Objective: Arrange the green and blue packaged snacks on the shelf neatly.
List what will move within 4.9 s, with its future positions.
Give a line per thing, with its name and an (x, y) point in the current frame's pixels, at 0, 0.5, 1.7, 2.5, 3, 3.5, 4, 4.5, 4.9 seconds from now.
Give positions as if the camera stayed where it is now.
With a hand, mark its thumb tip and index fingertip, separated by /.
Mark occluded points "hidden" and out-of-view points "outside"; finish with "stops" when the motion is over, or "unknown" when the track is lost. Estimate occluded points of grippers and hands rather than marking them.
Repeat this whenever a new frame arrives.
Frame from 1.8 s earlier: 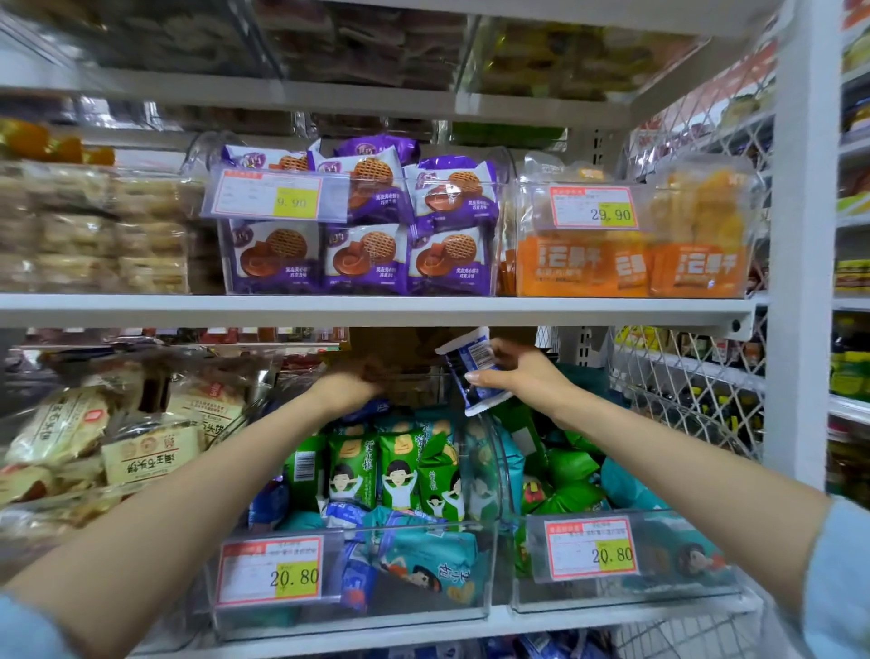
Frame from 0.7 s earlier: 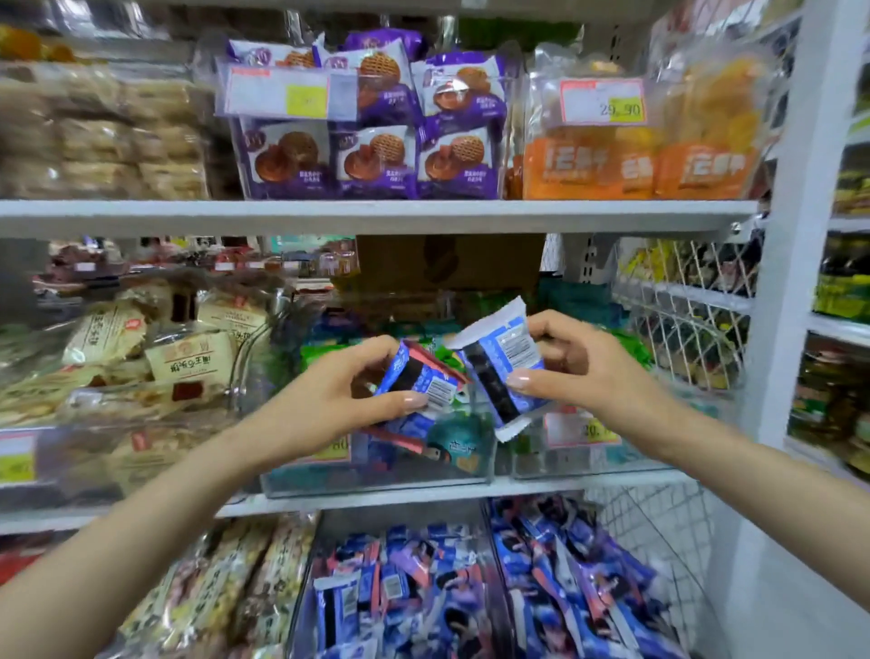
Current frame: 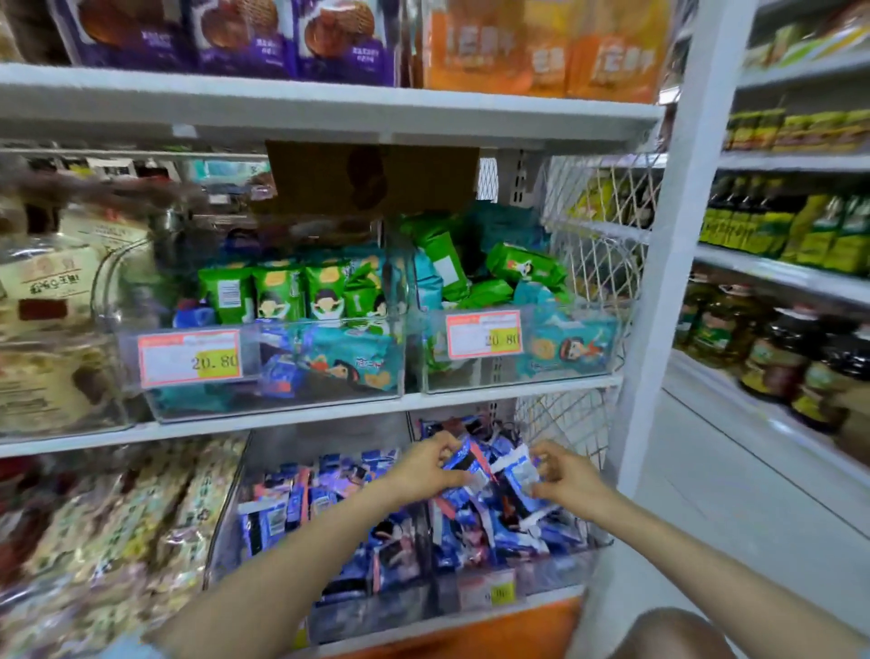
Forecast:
blue and white cookie packet: (521, 485) (516, 503) hidden hidden hidden hidden hidden hidden hidden
blue and pink cookie packet: (466, 466) (459, 494) hidden hidden hidden hidden hidden hidden hidden
blue and white cookie packet: (276, 336) (276, 336) (278, 333) (325, 237) (325, 237) (326, 230) (350, 301) (382, 491) (358, 493)
blue and pink cookie packet: hidden hidden hidden hidden (328, 336) (306, 297) (204, 333) (311, 518) (299, 531)
left hand: (473, 477)/(459, 459) (446, 473)/(449, 448) (270, 338)/(293, 316) (323, 313)/(328, 315) (323, 331)/(338, 336) (289, 300)/(306, 283) (165, 317)/(214, 312) (308, 520)/(299, 515) (283, 519)/(294, 502)
right hand: (525, 495)/(528, 465) (515, 476)/(500, 450) (325, 266)/(307, 243) (325, 245)/(328, 224) (322, 244)/(328, 227) (326, 241)/(333, 220) (361, 316)/(362, 287) (384, 506)/(386, 483) (367, 497)/(353, 479)

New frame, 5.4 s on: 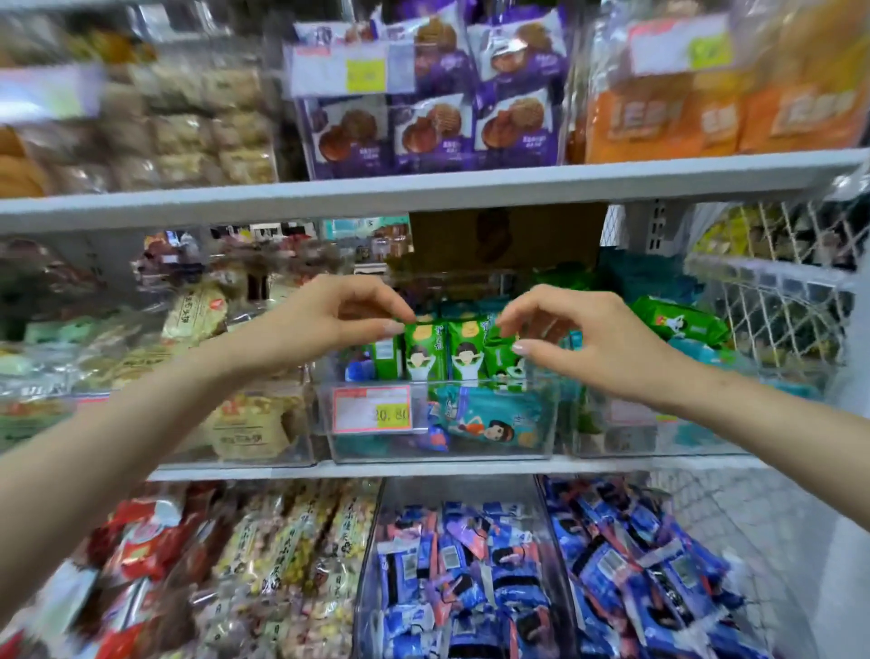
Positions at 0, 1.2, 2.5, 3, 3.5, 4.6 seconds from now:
blue and pink cookie packet: (434, 436) (434, 436) (481, 305) (486, 301) (485, 300) (541, 604)
blue and pink cookie packet: (359, 370) (359, 370) (359, 370) (366, 368) (361, 370) (429, 591)
teal cracker pack: (488, 417) (512, 412) stops
left hand: (402, 331)/(413, 322) (469, 370)/(465, 362) (465, 304)/(465, 296) (360, 375)/(383, 352) (350, 372)/(365, 356) (433, 601)/(438, 549)
right hand: (512, 348)/(498, 330) (485, 299)/(476, 294) (472, 327)/(471, 281) (471, 324)/(473, 287) (472, 326)/(474, 288) (544, 634)/(523, 559)

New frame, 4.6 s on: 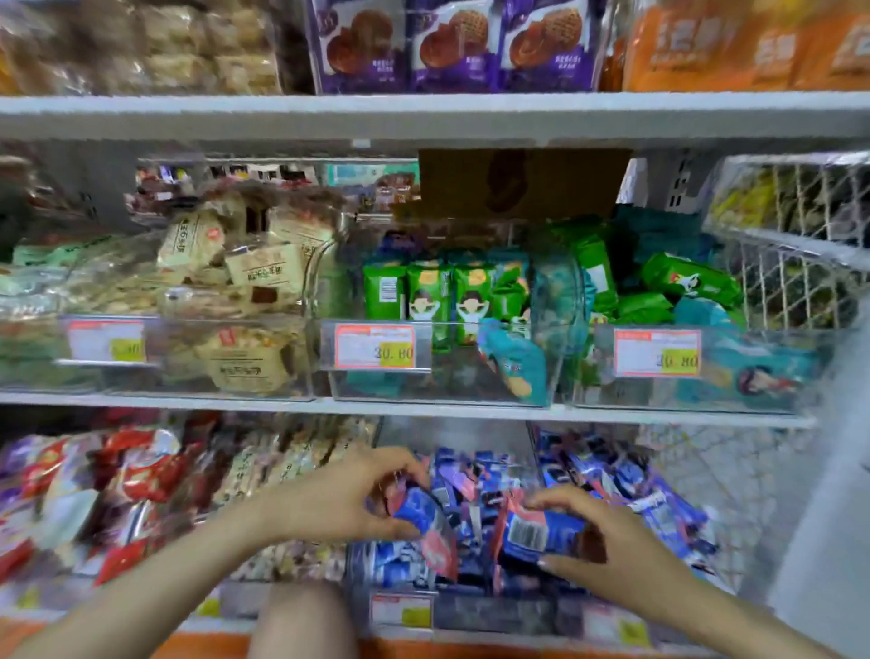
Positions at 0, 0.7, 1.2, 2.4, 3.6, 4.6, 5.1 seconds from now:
blue and pink cookie packet: (541, 535) (511, 475) stops
blue and pink cookie packet: (426, 523) (440, 480) stops
blue and pink cookie packet: (396, 243) (396, 243) hidden (457, 228) (486, 211) (507, 191) (572, 201)
teal cracker pack: (514, 361) (514, 361) (514, 361) (514, 361) (514, 361) (512, 358) (453, 329)
teal cracker pack: (372, 382) (372, 382) (372, 382) (372, 382) (375, 326) (388, 299) (388, 299)
left hand: (428, 533)/(434, 487) (429, 497)/(441, 468) (435, 286)/(439, 261) (462, 237)/(464, 232) (395, 305)/(408, 293) (478, 333)/(513, 309) (428, 344)/(423, 319)
right hand: (534, 567)/(517, 501) (520, 506)/(501, 480) (539, 294)/(513, 266) (481, 242)/(477, 169) (487, 228)/(492, 206) (512, 209)/(513, 184) (578, 226)/(579, 199)

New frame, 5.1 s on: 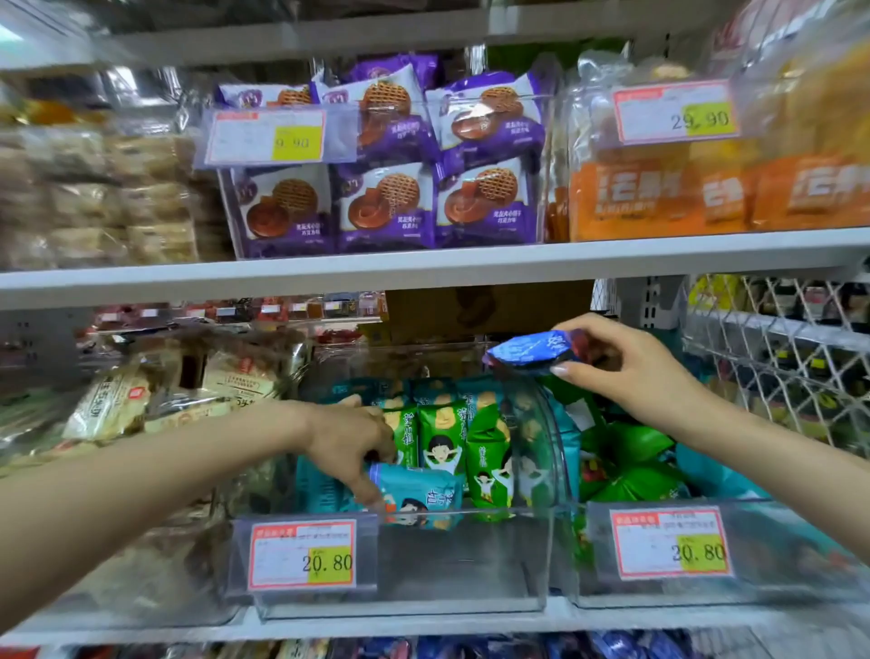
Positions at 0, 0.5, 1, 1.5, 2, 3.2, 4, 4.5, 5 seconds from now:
blue and pink cookie packet: (536, 349) (586, 350) (596, 357) (635, 390) (629, 481) (607, 587) hidden hidden hidden
teal cracker pack: (416, 495) (417, 515) stops
green cracker pack: (574, 408) (574, 408) (574, 408) (574, 408) (574, 408) (574, 408) (574, 408) (574, 408) (593, 399)
left hand: (387, 515)/(385, 473) (472, 467)/(506, 419) (431, 461)/(449, 408) (388, 414)/(405, 372) (341, 428)/(356, 391) (338, 412)/(337, 395) (332, 444)/(341, 431) (435, 432)/(437, 400) (422, 418)/(421, 397)
right hand: (548, 370)/(544, 342) (600, 372)/(598, 343) (613, 379)/(608, 352) (689, 426)/(632, 375) (712, 552)/(626, 461) (629, 629)/(629, 602) outside (660, 418)/(647, 402) (563, 381)/(565, 358)

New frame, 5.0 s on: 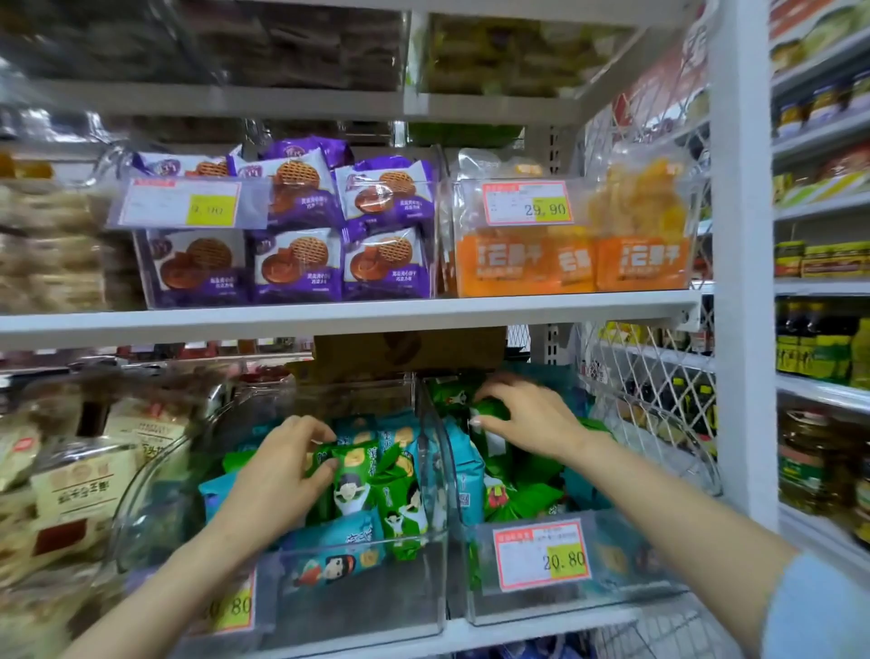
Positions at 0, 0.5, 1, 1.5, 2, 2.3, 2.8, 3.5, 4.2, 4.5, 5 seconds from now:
pair of green cracker packs: (306, 482) (306, 482) (306, 482) (306, 482) (306, 482) (282, 486) (278, 495) (286, 486) (282, 451) (279, 448) (366, 433)
green cracker pack: (353, 481) (353, 481) (353, 481) (353, 481) (353, 481) (351, 482) (356, 487) (362, 467) (378, 412) (403, 391) (495, 389)
green cracker pack: (492, 429) (505, 430) (467, 436) (467, 436) (467, 436) hidden hidden hidden hidden hidden hidden
left hand: (337, 455)/(336, 434) (309, 462)/(285, 411) (275, 468)/(278, 423) (254, 421)/(261, 397) (279, 482)/(286, 445) (284, 480)/(295, 443) (309, 495)/(319, 449) (313, 483)/(320, 435) (301, 427)/(308, 374) (313, 409)/(303, 381) (367, 393)/(368, 379)
right hand: (469, 414)/(474, 393) (504, 396)/(507, 382) (478, 404)/(469, 392) (482, 405)/(469, 397) (351, 416)/(335, 398) (352, 470)/(326, 440) (356, 489)/(334, 452) (364, 465)/(352, 424) (375, 393)/(384, 356) (405, 366)/(420, 340) (500, 357)/(510, 359)

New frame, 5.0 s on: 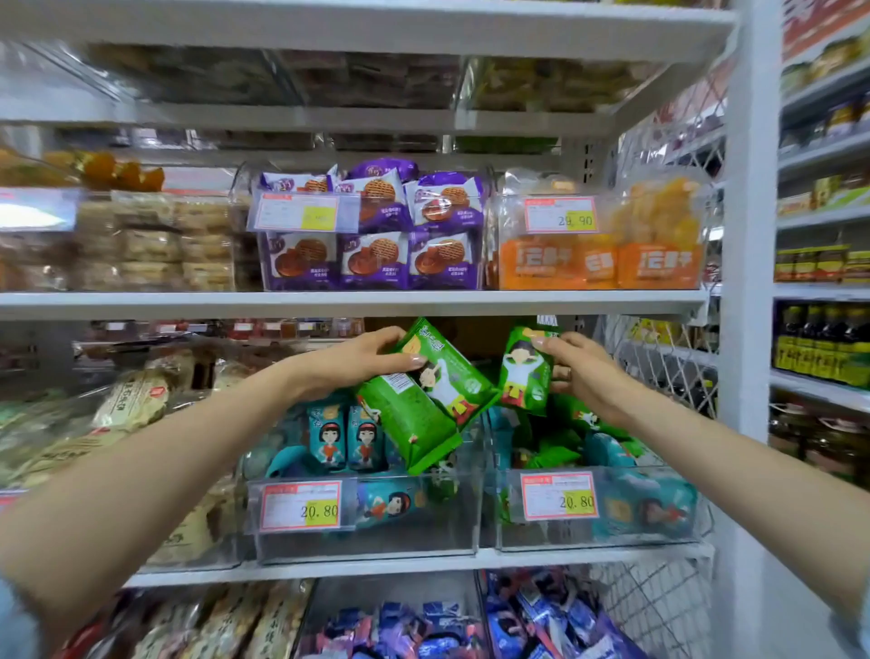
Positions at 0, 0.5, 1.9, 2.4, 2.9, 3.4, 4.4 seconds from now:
pair of green cracker packs: (426, 393) (538, 393) (513, 439) stops
green cracker pack: (526, 368) (618, 405) (558, 448) stops
green cracker pack: (443, 476) (443, 476) (443, 476) (437, 456) (427, 365) (536, 389) hidden
left hand: (424, 364)/(422, 355) (543, 362)/(510, 337) (415, 404)/(414, 389) (437, 438)/(436, 398) (414, 359)/(412, 343) (419, 408)/(427, 379) (369, 434)/(376, 421)
right hand: (532, 342)/(539, 344) (608, 375)/(624, 366) (491, 385)/(486, 360) (444, 401)/(430, 370) (441, 389)/(449, 346) (564, 413)/(554, 375) (450, 401)/(439, 379)

